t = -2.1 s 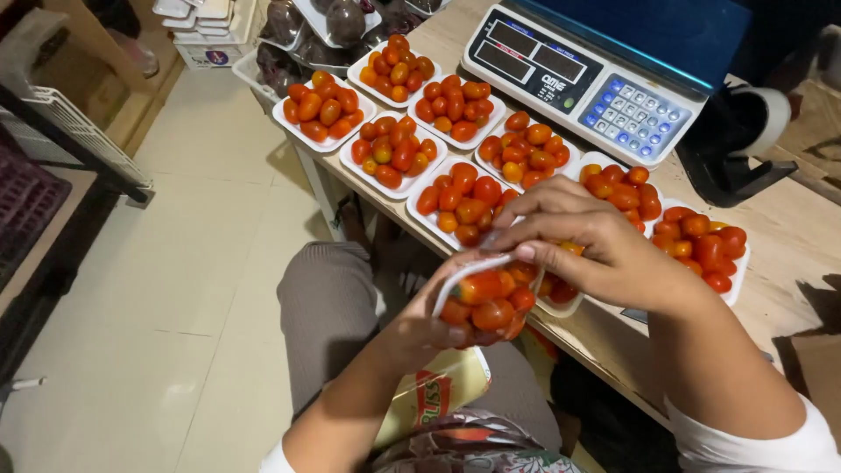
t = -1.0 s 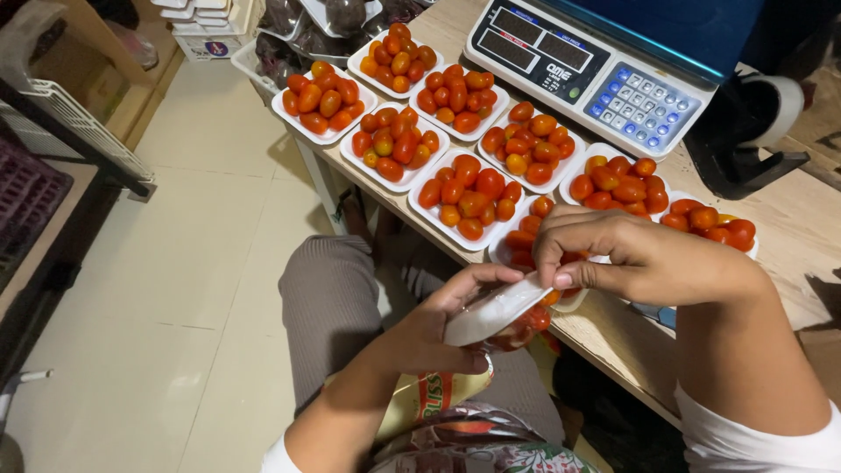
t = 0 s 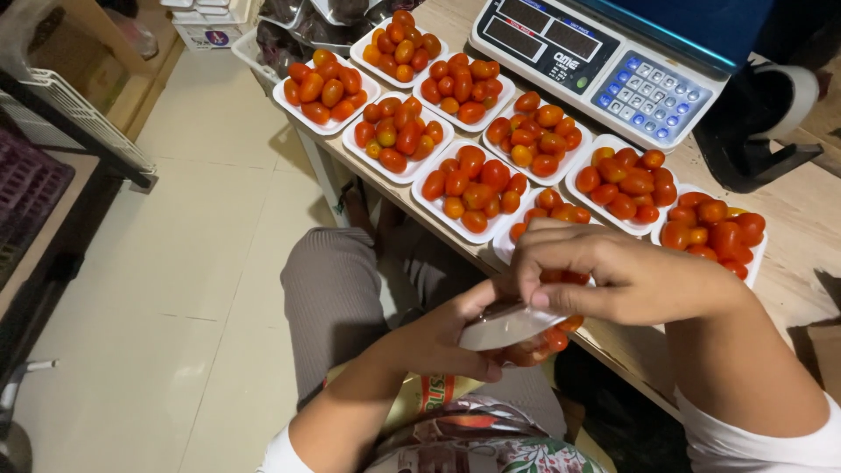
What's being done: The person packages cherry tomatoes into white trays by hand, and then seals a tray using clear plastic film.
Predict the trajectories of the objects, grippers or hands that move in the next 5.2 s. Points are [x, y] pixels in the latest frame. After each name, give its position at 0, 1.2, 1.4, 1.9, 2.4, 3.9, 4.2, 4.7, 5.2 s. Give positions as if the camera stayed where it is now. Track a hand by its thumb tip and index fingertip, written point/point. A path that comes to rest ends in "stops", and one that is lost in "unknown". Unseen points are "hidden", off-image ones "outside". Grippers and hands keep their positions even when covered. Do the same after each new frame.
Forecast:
white tray of cherry tomatoes: [523, 328] [507, 330] [504, 328] [506, 326] [500, 323] [507, 330] [505, 338] [503, 325] [495, 313]
left hand: [496, 375]/[540, 294] [451, 333]/[483, 333] [450, 343]/[461, 335] [451, 331]/[498, 311] [460, 363]/[445, 315] [468, 333]/[504, 326] [460, 339]/[496, 331] [455, 319]/[495, 317] [445, 304]/[496, 298]
right hand: [535, 297]/[534, 313] [554, 277]/[530, 282] [555, 268]/[529, 277] [555, 262]/[536, 280] [567, 261]/[550, 290] [574, 220]/[571, 222] [563, 233]/[564, 263] [543, 261]/[546, 270] [540, 226]/[541, 247]

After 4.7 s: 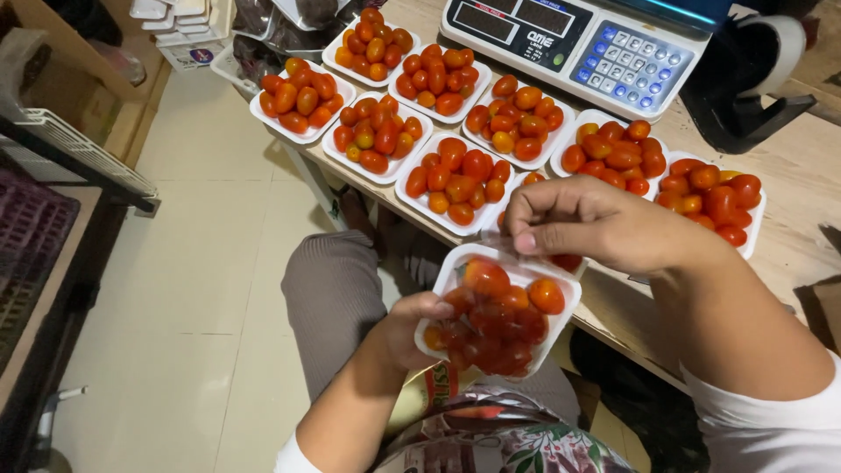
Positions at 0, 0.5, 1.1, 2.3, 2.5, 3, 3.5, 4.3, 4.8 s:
white tray of cherry tomatoes: [497, 313] [488, 302] [492, 296] [470, 261] [466, 263] [468, 267] [462, 269] [463, 245] [455, 259]
left hand: [448, 312]/[489, 305] [435, 297]/[487, 286] [448, 298]/[486, 299] [376, 261]/[465, 219] [358, 255]/[463, 224] [346, 279]/[462, 230] [345, 275]/[458, 230] [366, 248]/[439, 212] [409, 261]/[434, 225]
right hand: [522, 246]/[526, 255] [514, 210]/[519, 232] [512, 197]/[524, 247] [502, 174]/[497, 176] [501, 169]/[494, 171] [509, 155]/[502, 157] [461, 200]/[460, 207] [499, 169]/[493, 170] [477, 191]/[471, 192]

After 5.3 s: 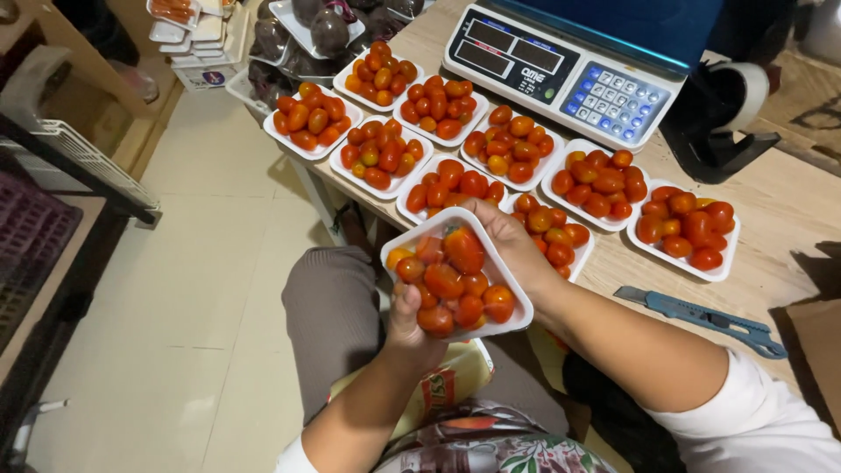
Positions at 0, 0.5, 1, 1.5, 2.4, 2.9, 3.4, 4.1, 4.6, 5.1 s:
white tray of cherry tomatoes: [455, 276] [456, 281] [445, 273] [430, 256] [606, 4] outside outside hidden hidden hidden
yellow roll of plastic film: [427, 388] [427, 388] [427, 388] [427, 388] hidden hidden [445, 326] [426, 367] [431, 382] [402, 379]
left hand: [414, 279]/[431, 245] [424, 280]/[439, 250] [408, 261]/[422, 237] [412, 260]/[397, 235] unknown
right hand: [450, 223]/[447, 229] [455, 238]/[442, 230] [452, 243]/[442, 213] [484, 213]/[448, 194] outside outside outside [719, 311]/[715, 301] [770, 270]/[774, 267] [592, 401]/[580, 381]

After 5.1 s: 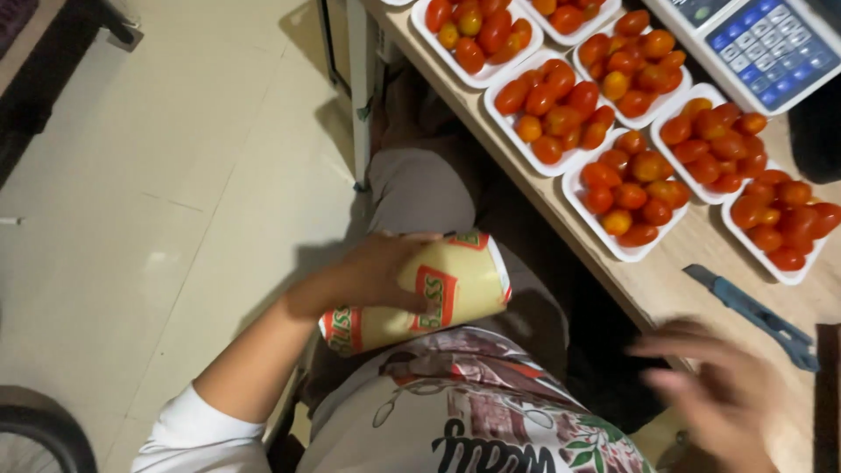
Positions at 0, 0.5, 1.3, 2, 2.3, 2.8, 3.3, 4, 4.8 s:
white tray of cherry tomatoes: [783, 225] [783, 225] [783, 225] [783, 225] [783, 225] [783, 225] [783, 225] [770, 220] [808, 229]
left hand: [432, 310]/[444, 238] [439, 332]/[443, 246] [430, 350]/[450, 267] [424, 341]/[440, 266] [423, 341]/[440, 264] [454, 291]/[445, 249] [422, 278]/[430, 273] [417, 271]/[424, 262] [450, 306]/[464, 297]
right hand: [652, 372]/[640, 348] [486, 309]/[483, 270] [507, 302]/[511, 248] [494, 261]/[488, 258] [482, 261]/[481, 258] [491, 243]/[484, 254] outside [825, 248]/[821, 237] outside

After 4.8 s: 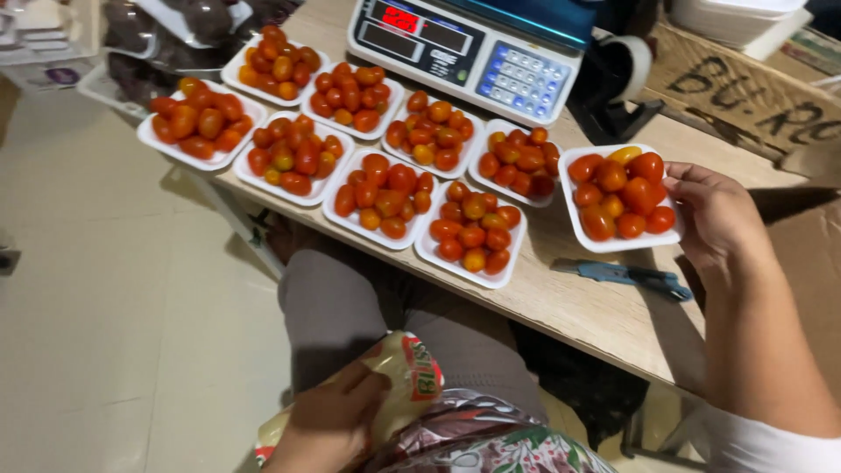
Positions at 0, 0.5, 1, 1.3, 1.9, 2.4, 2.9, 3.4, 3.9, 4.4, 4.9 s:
white tray of cherry tomatoes: [622, 197] [381, 295] [331, 353] [338, 371] [336, 362] [316, 328] [347, 370] [350, 376] [342, 396] [338, 396] [335, 398]
yellow roll of plastic film: [357, 407] [362, 401] [352, 413] [348, 423] [338, 401] [381, 394] [350, 403] stops
left hand: [379, 403]/[390, 387] [407, 432]/[397, 407] [412, 464]/[403, 455] outside/[415, 465] [389, 436]/[387, 433] [368, 393]/[379, 353] [338, 289]/[348, 292] [341, 294]/[349, 296] [345, 315]/[353, 322] [345, 309]/[353, 315] [336, 315]/[347, 318]
right hand: [667, 187]/[655, 173] [396, 239]/[382, 234] [306, 304]/[293, 315] [305, 324]/[290, 337] [315, 326]/[296, 339] [322, 317]/[305, 324] [331, 307]/[328, 309] [354, 338]/[346, 340] [366, 297]/[353, 289] [345, 341]/[347, 344] [355, 340]/[351, 336]

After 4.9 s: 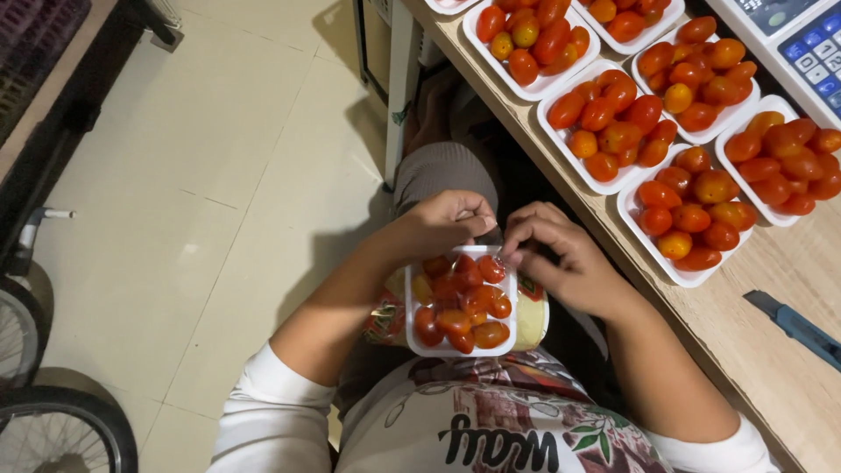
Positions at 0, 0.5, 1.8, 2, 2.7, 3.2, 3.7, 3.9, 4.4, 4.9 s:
white tray of cherry tomatoes: [461, 301] [463, 301] [470, 302] [474, 300] [475, 305] [471, 300] [470, 297] [469, 299] [472, 296] [481, 295]
left hand: [487, 225]/[492, 232] [491, 225]/[496, 232] [491, 225]/[497, 224] [476, 215]/[480, 222] [438, 219]/[433, 227] [445, 216]/[444, 230] [455, 228]/[442, 225] [457, 211]/[439, 207] [457, 238]/[449, 247] [464, 217]/[452, 230]
right hand: [508, 258]/[505, 252] [505, 265]/[508, 260] [490, 239]/[485, 259] [495, 233]/[490, 254] [501, 240]/[501, 263] [503, 234]/[500, 257] [503, 233]/[502, 259] [500, 234]/[497, 256] [505, 230]/[503, 257] [521, 218]/[512, 241]

